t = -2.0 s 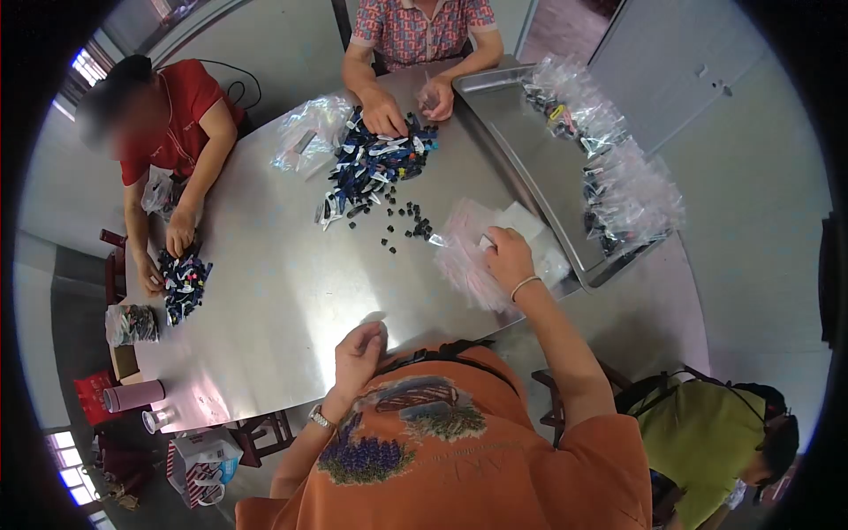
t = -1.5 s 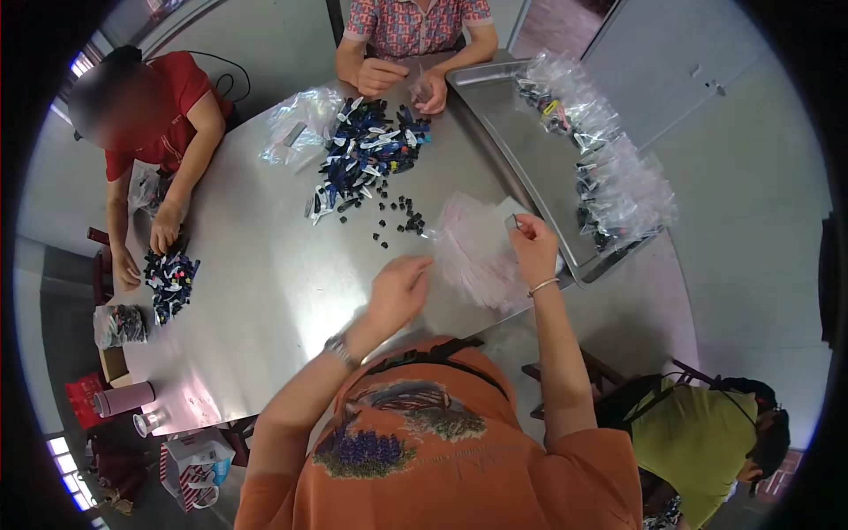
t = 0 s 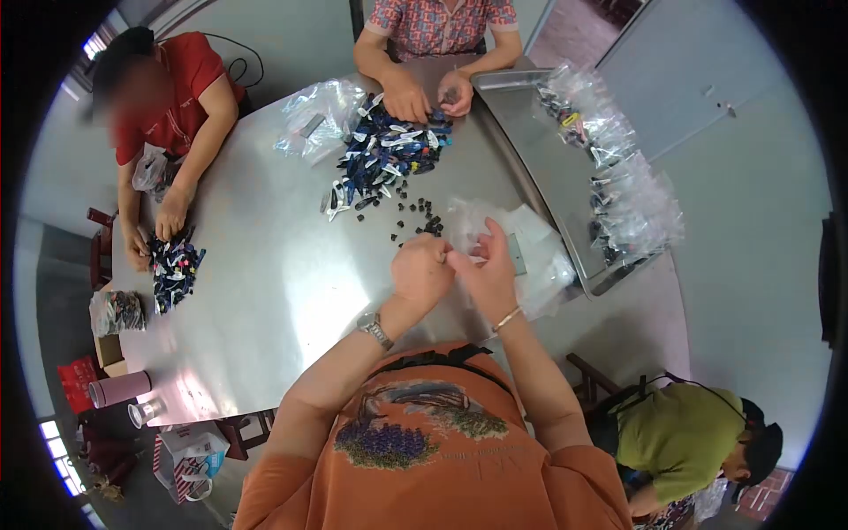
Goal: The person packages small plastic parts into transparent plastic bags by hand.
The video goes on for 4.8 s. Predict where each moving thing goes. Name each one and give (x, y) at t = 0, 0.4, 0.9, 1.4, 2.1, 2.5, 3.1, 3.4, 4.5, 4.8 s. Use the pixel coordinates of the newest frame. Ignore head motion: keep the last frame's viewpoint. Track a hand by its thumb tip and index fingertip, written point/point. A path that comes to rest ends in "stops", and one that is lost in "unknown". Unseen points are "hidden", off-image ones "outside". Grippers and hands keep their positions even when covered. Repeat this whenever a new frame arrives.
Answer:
small clear plastic bag: (461, 236) (425, 263) (393, 239) (383, 239) (363, 294) (356, 300) (317, 292) (320, 301) (328, 306) (329, 309)
bunch of blue, black and white hair clips: (351, 193) (351, 193) (351, 193) (351, 193) (351, 193) (351, 193) (351, 193) (354, 186) (390, 210) (383, 220)
left hand: (451, 252)/(445, 254) (414, 239)/(416, 239) (391, 234)/(387, 245) (347, 248)/(364, 260) (339, 268)/(348, 259) (337, 275)/(346, 268) (300, 282)/(308, 274) (301, 287)/(307, 277) (309, 298)/(319, 289) (313, 300)/(322, 292)
right hand: (463, 253)/(471, 235) (444, 244)/(447, 220) (421, 270)/(415, 241) (409, 251)/(408, 243) (374, 284)/(372, 277) (367, 291)/(364, 286) (349, 231)/(345, 210) (352, 204)/(351, 177) (375, 239)/(362, 234) (377, 248)/(376, 231)

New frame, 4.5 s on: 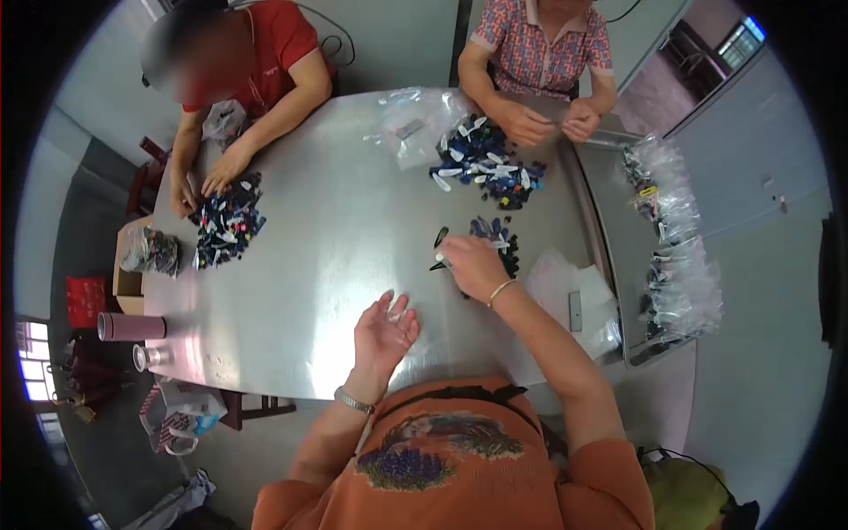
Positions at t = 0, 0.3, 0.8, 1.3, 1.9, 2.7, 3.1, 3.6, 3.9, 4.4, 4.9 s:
small clear plastic bag: (395, 318) (396, 322) (393, 316) (406, 310) (402, 310) (410, 319) (405, 313) (408, 328) (417, 328) stops
bunch of blue, black and white hair clips: (480, 241) (472, 246) (469, 255) stops
white snap hair clip: hidden hidden (467, 256) (470, 269) (432, 331) (417, 320) (411, 316) (411, 332) (421, 333) hidden hidden
left hand: (377, 305)/(389, 298) (382, 308)/(393, 302) (380, 300)/(387, 295) (388, 292)/(398, 288) (376, 290)/(393, 285) (397, 294)/(413, 291) (386, 296)/(403, 291) (391, 310)/(406, 308) (401, 310)/(415, 308) (405, 303)/(419, 305) (398, 309)/(413, 307)
right hand: (456, 264)/(444, 255) (455, 273)/(459, 256) (468, 264)/(469, 246) (470, 280)/(469, 264) (450, 334)/(445, 328) (425, 323)/(417, 304) (455, 335)/(454, 321) (474, 293)/(475, 277) (478, 297)/(477, 285) (444, 339)/(442, 329) (471, 303)/(478, 288)

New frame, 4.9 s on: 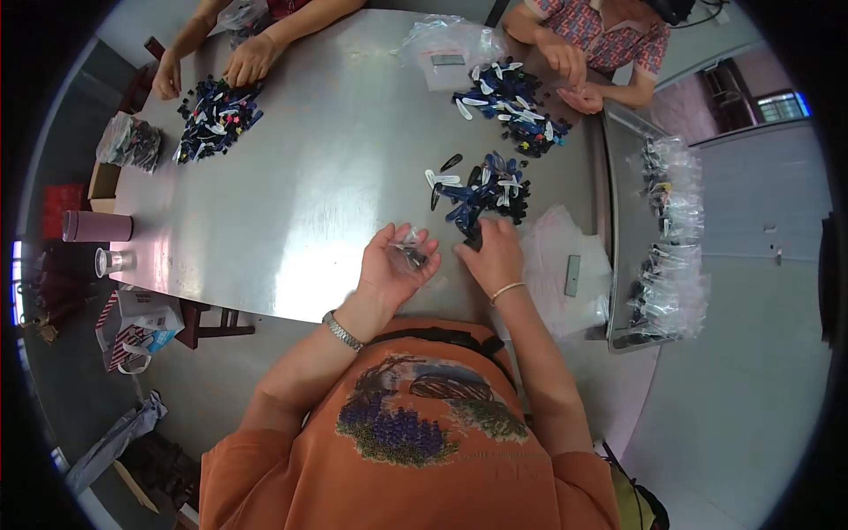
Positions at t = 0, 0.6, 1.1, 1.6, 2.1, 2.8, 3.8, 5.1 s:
small clear plastic bag: (409, 253) (417, 253) (440, 252) (453, 255) (600, 247) (669, 264) hidden hidden
small black plastic clips: (474, 241) (444, 270) hidden hidden hidden hidden hidden hidden
left hand: (392, 227)/(409, 228) (397, 221)/(413, 226) (413, 228)/(435, 233) (436, 244)/(444, 240) (427, 242)/(435, 237) (424, 252)/(428, 245) (425, 253)/(430, 244) (465, 274)/(462, 254)
right hand: (472, 238)/(483, 223) (441, 276)/(441, 262) (465, 266)/(463, 251) (485, 265)/(485, 247) (606, 264)/(628, 246) (658, 275)/(665, 264) (549, 263)/(550, 263) (489, 271)/(488, 264)

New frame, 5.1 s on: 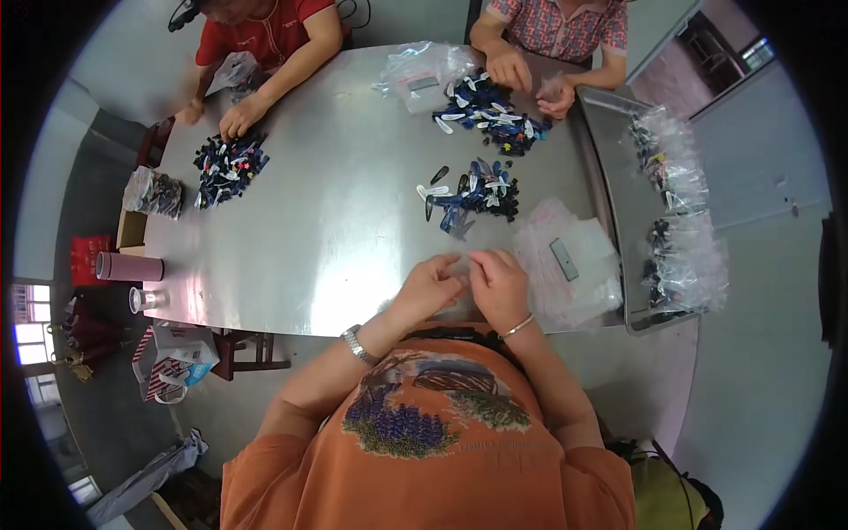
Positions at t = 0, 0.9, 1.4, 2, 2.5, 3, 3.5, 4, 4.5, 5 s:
small clear plastic bag: (457, 274) (438, 268) (432, 272) (420, 267) (411, 256) (412, 255) (416, 265) (415, 271) (416, 271) (406, 262)
dark blue snap hair clips: hidden hidden (446, 225) (468, 229) (435, 268) (417, 264) (413, 264) (411, 268) (411, 268) (401, 259)
left hand: (458, 271)/(456, 254) (425, 238)/(436, 237) (414, 244)/(420, 245) (398, 240)/(402, 237) (390, 227)/(397, 226) (389, 231)/(397, 230) (395, 239)/(404, 238) (402, 247)/(410, 246) (405, 247)/(413, 246) (393, 239)/(401, 237)
right hand: (478, 263)/(475, 256) (453, 270)/(446, 262) (448, 266)/(447, 258) (470, 233)/(473, 223) (457, 272)/(455, 258) (427, 272)/(425, 257) (437, 269)/(437, 251) (469, 227)/(472, 218) (479, 223)/(485, 211) (472, 233)/(477, 227)

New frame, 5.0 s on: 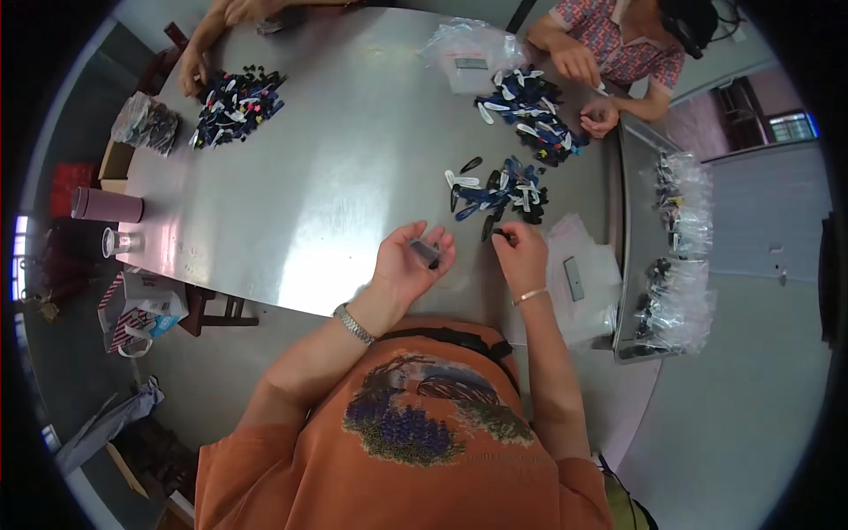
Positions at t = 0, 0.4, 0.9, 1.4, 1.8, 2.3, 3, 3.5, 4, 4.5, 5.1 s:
small clear plastic bag: (425, 253) (435, 256) (439, 262) (451, 256) (469, 259) (661, 322) (668, 317) (664, 307) (665, 300) stops
dark blue snap hair clips: (424, 250) (432, 253) (435, 259) (440, 246) (464, 255) hidden hidden hidden hidden hidden hidden
small black plastic clips: (501, 233) (452, 271) hidden hidden hidden hidden hidden hidden hidden hidden hidden
left hand: (416, 226)/(426, 226) (422, 224)/(428, 226) (420, 237)/(432, 234) (430, 246)/(439, 228) (440, 240)/(446, 235) (434, 246)/(441, 241) (439, 251)/(446, 245) (439, 250)/(448, 246) (442, 250)/(451, 247) (433, 251)/(443, 246) (434, 253)/(444, 247)
right hand: (498, 236)/(503, 231) (453, 280)/(455, 262) (463, 278)/(472, 254) (485, 270)/(503, 242) (492, 276)/(498, 255) (662, 335)/(666, 328) (642, 327)/(650, 314) (657, 326)/(662, 319) (644, 329)/(647, 320) (554, 298)/(557, 291) (589, 281)/(596, 275)

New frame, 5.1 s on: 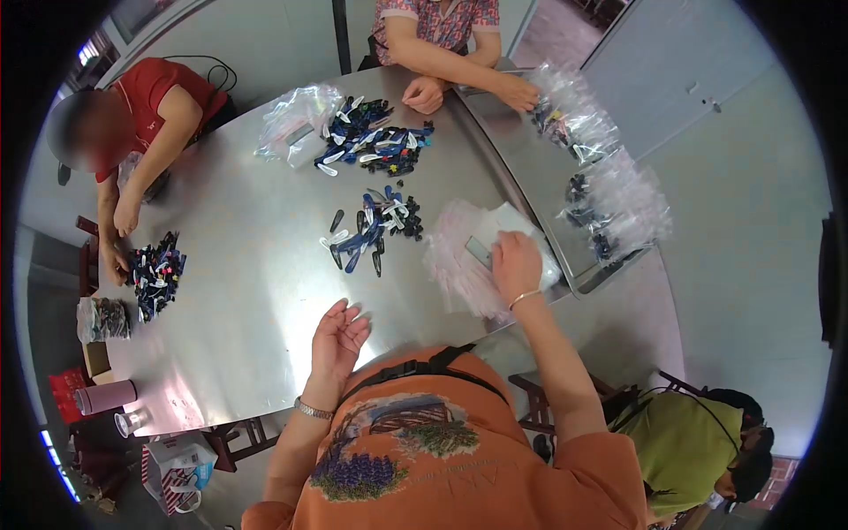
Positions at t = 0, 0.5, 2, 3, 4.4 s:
small clear plastic bag: hidden hidden (350, 300) (348, 319) (321, 308)
white snap hair clip: hidden hidden (324, 245) (324, 245) (340, 284)
left hand: (339, 313)/(346, 303) (340, 310)/(346, 300) (329, 283)/(335, 289) (322, 291)/(338, 285) (293, 291)/(300, 288)
right hand: (494, 249)/(499, 240) (505, 230)/(507, 227) (371, 305)/(371, 293) (357, 309)/(356, 303) (356, 291)/(356, 286)

